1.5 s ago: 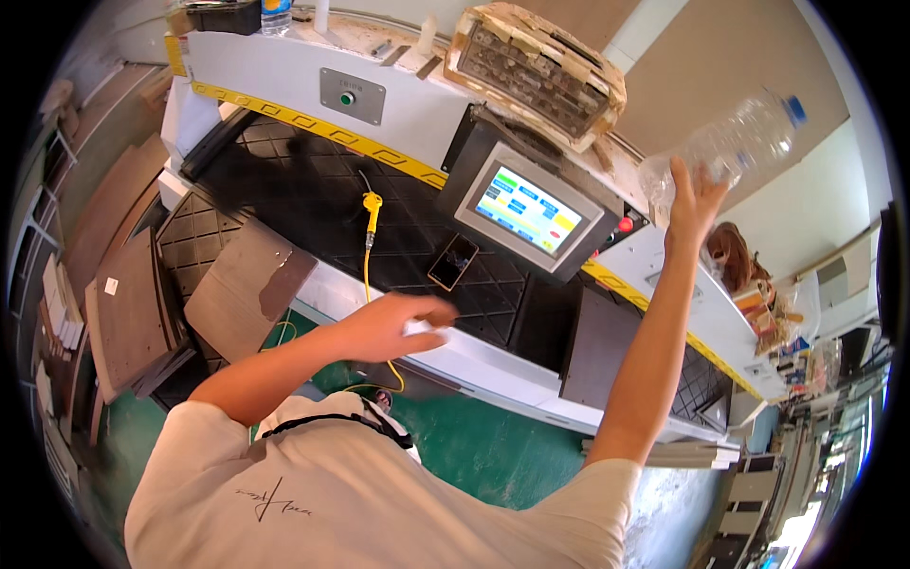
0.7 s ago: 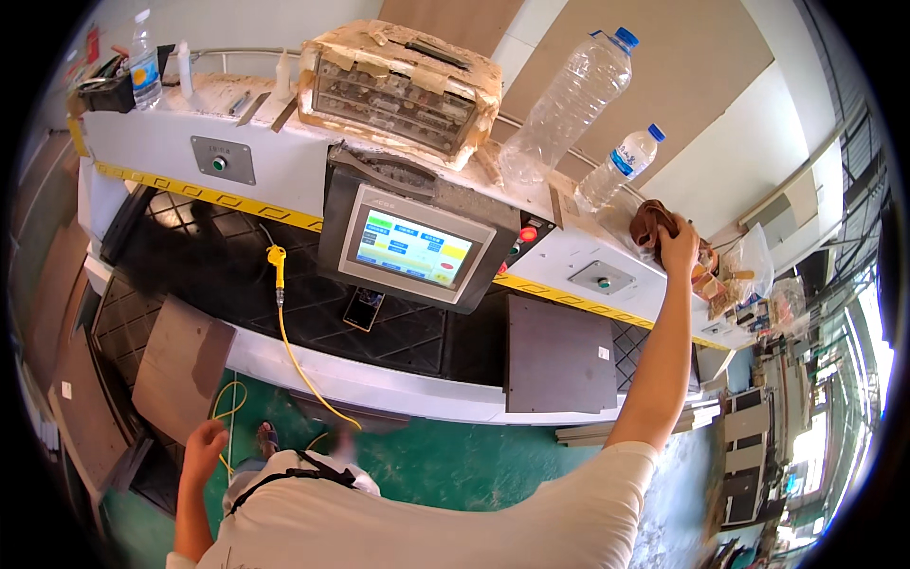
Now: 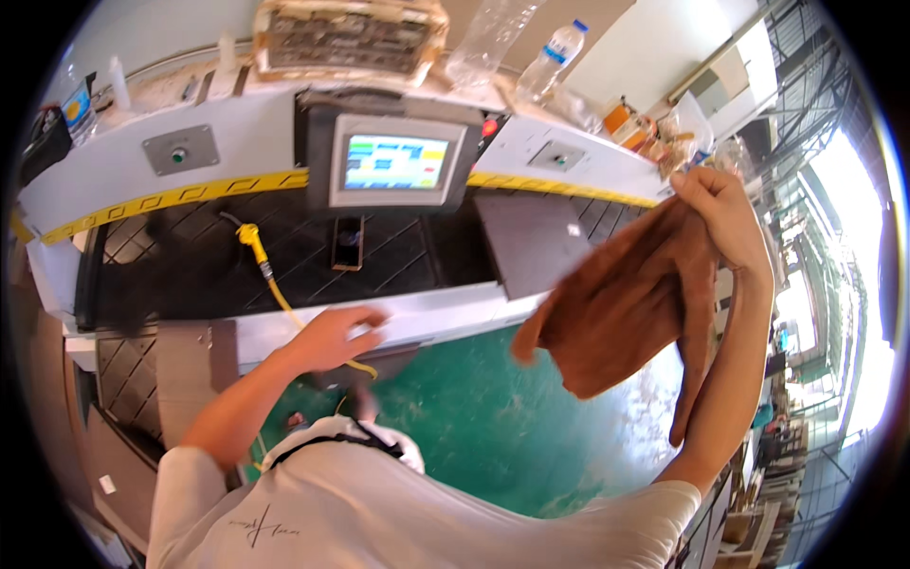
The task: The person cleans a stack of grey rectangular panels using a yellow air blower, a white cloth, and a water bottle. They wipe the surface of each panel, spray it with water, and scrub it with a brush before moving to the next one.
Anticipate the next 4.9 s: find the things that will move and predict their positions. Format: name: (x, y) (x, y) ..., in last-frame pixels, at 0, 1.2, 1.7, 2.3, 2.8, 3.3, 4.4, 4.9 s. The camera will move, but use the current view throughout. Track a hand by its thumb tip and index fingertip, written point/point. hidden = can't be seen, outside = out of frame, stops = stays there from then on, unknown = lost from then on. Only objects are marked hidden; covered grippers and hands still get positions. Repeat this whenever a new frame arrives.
brown cloth: (626, 302) (396, 450) (312, 432) (285, 432) (272, 373) (278, 399) (258, 360) (270, 400)
grey-brown rectangular panel: (195, 373) (195, 373) (208, 391) (224, 395) (211, 382) (205, 378) stops
left hand: (376, 337)/(380, 319) (407, 420)/(402, 424) (194, 319)/(186, 306) (175, 306)/(172, 307) (173, 281)/(177, 290) (172, 273)/(177, 281) stops
right hand: (675, 177)/(679, 201) (417, 441)/(412, 437) (335, 414)/(327, 409) (271, 409)/(273, 407) (254, 370)/(257, 368) (260, 355)/(262, 352) (242, 366)/(246, 362) (249, 394)/(250, 388)

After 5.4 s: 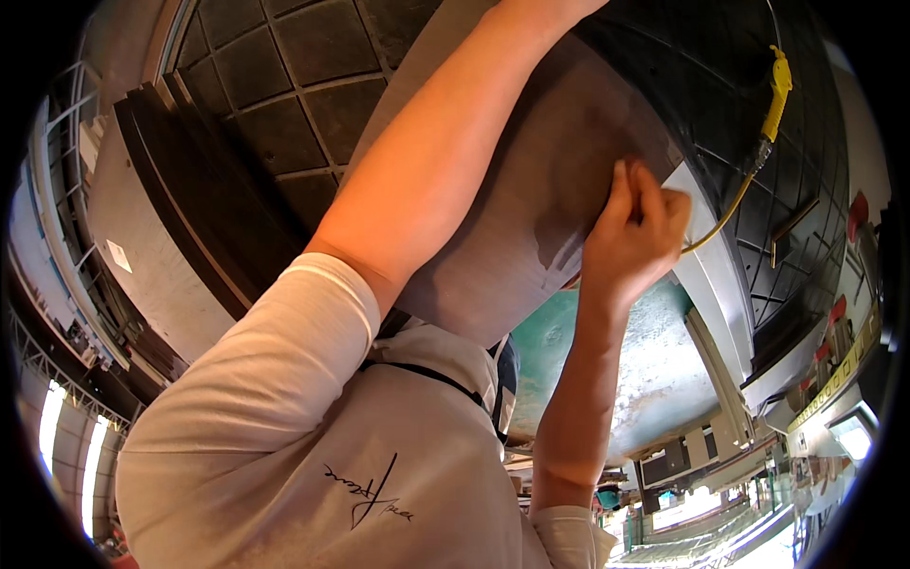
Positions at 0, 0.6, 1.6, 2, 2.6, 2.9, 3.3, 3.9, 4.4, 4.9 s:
brown cloth: (630, 199) hidden (637, 244) (601, 261) (602, 265) (608, 252) (614, 225) (613, 205) (615, 226) (616, 245)
right hand: (607, 188)/(616, 187) (565, 208)/(570, 202) (634, 206)/(646, 205) (660, 145)/(667, 147) (658, 142)/(664, 137) (648, 166)/(656, 165) (604, 183)/(614, 178) (607, 158)/(609, 157) (618, 136)/(622, 132) (676, 153)/(688, 151)

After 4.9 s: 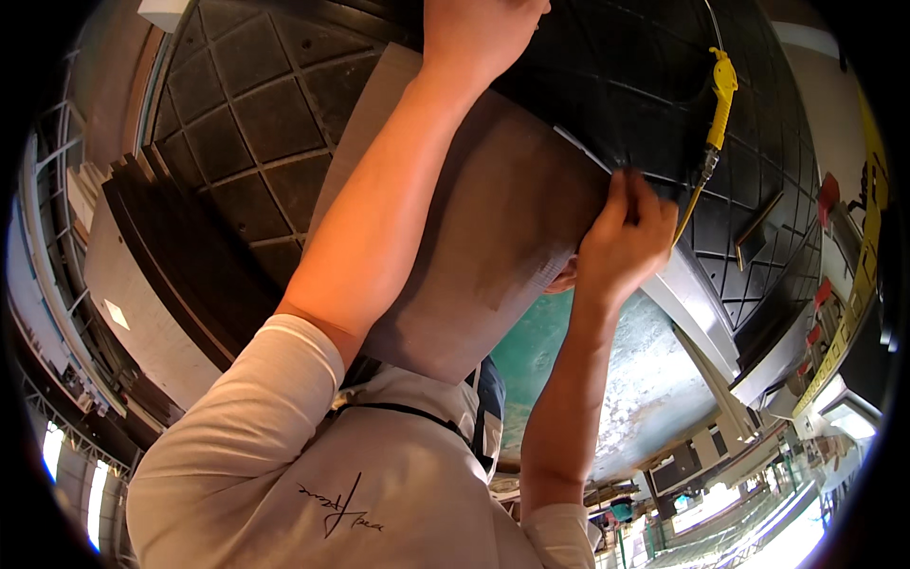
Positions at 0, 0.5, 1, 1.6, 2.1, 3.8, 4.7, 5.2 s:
brown cloth: (564, 277) (569, 270) (544, 298) (532, 326) (638, 318) hidden hidden hidden
grey-brown rectangular panel: (466, 220) (465, 218) (462, 219) (466, 219) (455, 223) (405, 275) (445, 217) (461, 196)
yellow air blow gun: (724, 88) (724, 88) (724, 88) (724, 88) (724, 88) (724, 88) (749, 252) (573, 422)
left hand: outside outside outside outside outside (428, 353)/(410, 335) (462, 255)/(448, 185) (461, 103)/(450, 53)
right hand: (617, 180)/(628, 175) (624, 173)/(630, 174) (588, 201)/(593, 195) (582, 223)/(594, 220) (693, 219)/(687, 212) unknown

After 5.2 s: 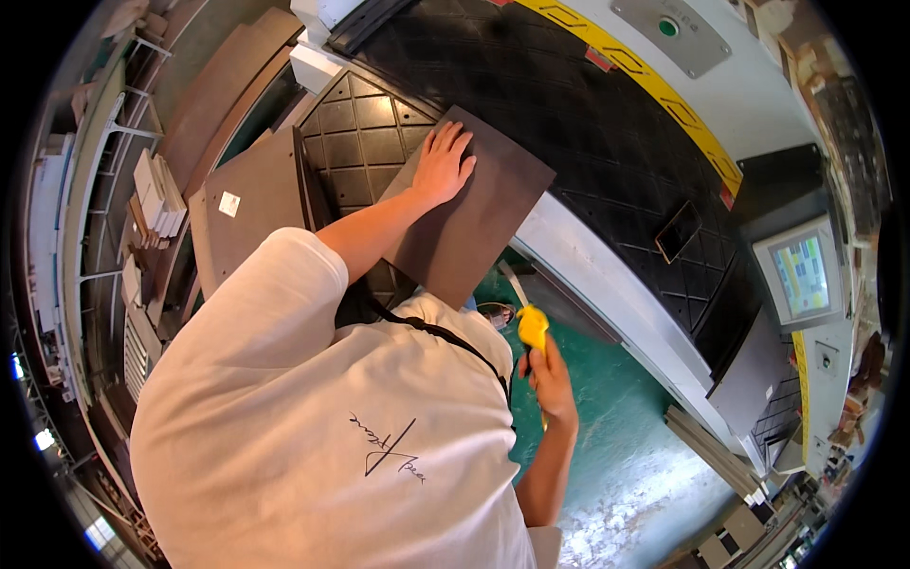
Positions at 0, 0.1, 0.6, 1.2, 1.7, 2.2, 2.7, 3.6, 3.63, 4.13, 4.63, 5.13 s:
grey-brown rectangular panel: (466, 202) (462, 203) (457, 203) (460, 194) (458, 199) (456, 202) (485, 172) (437, 133) (439, 135) (440, 110) (507, 133) (513, 142)
yellow air blow gun: (533, 329) (569, 317) (566, 291) (565, 347) (527, 234) (563, 327) (567, 353) (567, 177) (575, 165) (560, 157) (491, 139) (524, 145)
left hand: (471, 159)/(468, 134) (469, 169)/(465, 143) (477, 210)/(472, 181) (505, 258)/(502, 210) (479, 218)/(456, 173) (485, 232)/(483, 197) (489, 192)/(497, 125) (396, 82)/(394, 103) (393, 82)/(394, 103) (389, 79)/(398, 100) (459, 157)/(442, 178) (451, 107)/(441, 102)
right hand: (542, 344)/(536, 331) (551, 332)/(550, 314) (543, 307)/(548, 289) (560, 355)/(557, 343) (527, 250)/(531, 233) (552, 344)/(551, 329) (561, 362)/(550, 345) (559, 205)/(562, 192) (560, 196)/(563, 183) (565, 182)/(561, 182) (504, 152)/(506, 157) (517, 177)/(516, 181)

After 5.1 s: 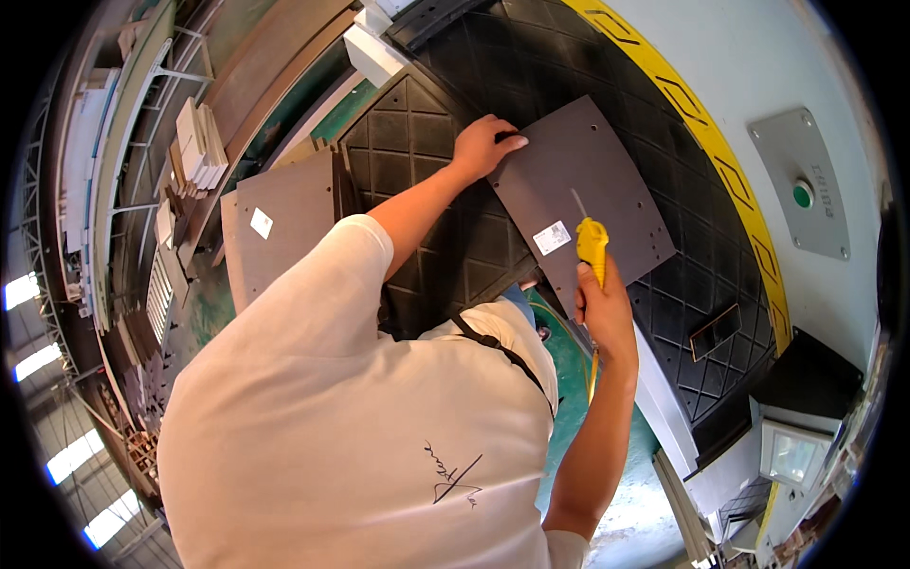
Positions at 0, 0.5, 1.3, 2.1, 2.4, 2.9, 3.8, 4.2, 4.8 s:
grey-brown rectangular panel: (580, 202) (588, 238) (614, 183) (634, 114) (634, 106) (638, 112) (661, 141) stops
yellow air blow gun: (591, 245) (643, 311) (598, 352) (612, 375) (703, 347) (673, 320) (525, 530) (552, 528) (561, 454)
left hand: (520, 141)/(510, 130) (525, 212)/(511, 170) (561, 193)/(541, 138) (612, 128)/(586, 71) (619, 138)/(582, 81) (617, 135)/(578, 82) (592, 183)/(594, 150) (590, 165)/(591, 135) (604, 193)/(606, 165)
right hand: (574, 265)/(572, 261) (622, 324)/(627, 313) (578, 370)/(579, 356) (574, 415)/(593, 359) (618, 378)/(677, 322) (601, 371)/(641, 312) (523, 546)/(536, 536) (524, 537)/(543, 519) (551, 468)/(554, 442)

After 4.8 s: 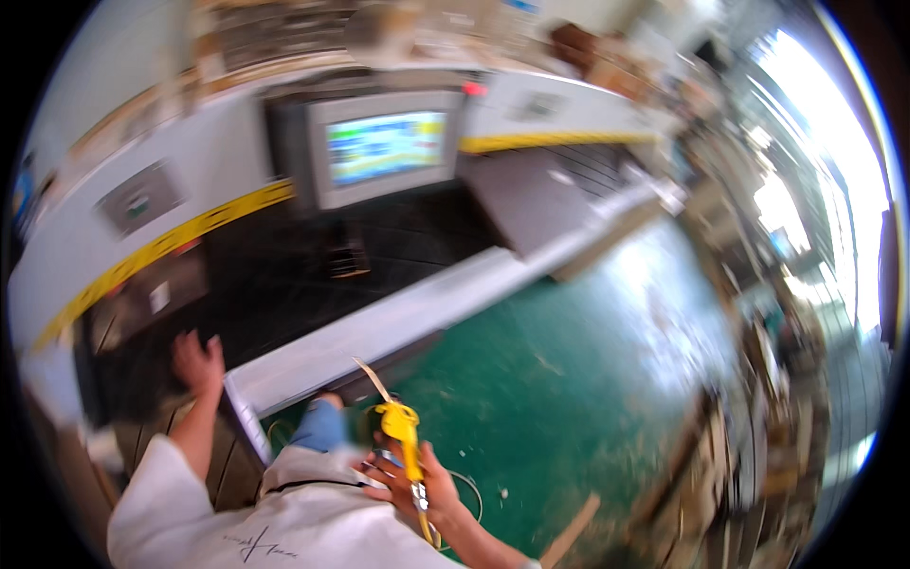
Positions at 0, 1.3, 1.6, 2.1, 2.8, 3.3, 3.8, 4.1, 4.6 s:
yellow air blow gun: (401, 430) (376, 397) (368, 407) (398, 408) (438, 389) (428, 399) (405, 404) (419, 406) (421, 416)
left hand: (213, 336)/(194, 326) (309, 280)/(300, 287) (338, 258)/(323, 253) (329, 249)/(325, 255) (334, 255)/(326, 257) (279, 272)/(279, 270) (189, 332)/(171, 314) (193, 321)/(171, 302) (195, 318)/(172, 300)
right hand: (421, 440)/(383, 437) (396, 397)/(394, 419) (384, 411)/(382, 421) (413, 411)/(405, 427) (451, 397)/(427, 408) (446, 402)/(431, 425) (421, 405)/(421, 429) (437, 402)/(434, 429) (443, 400)/(440, 425)

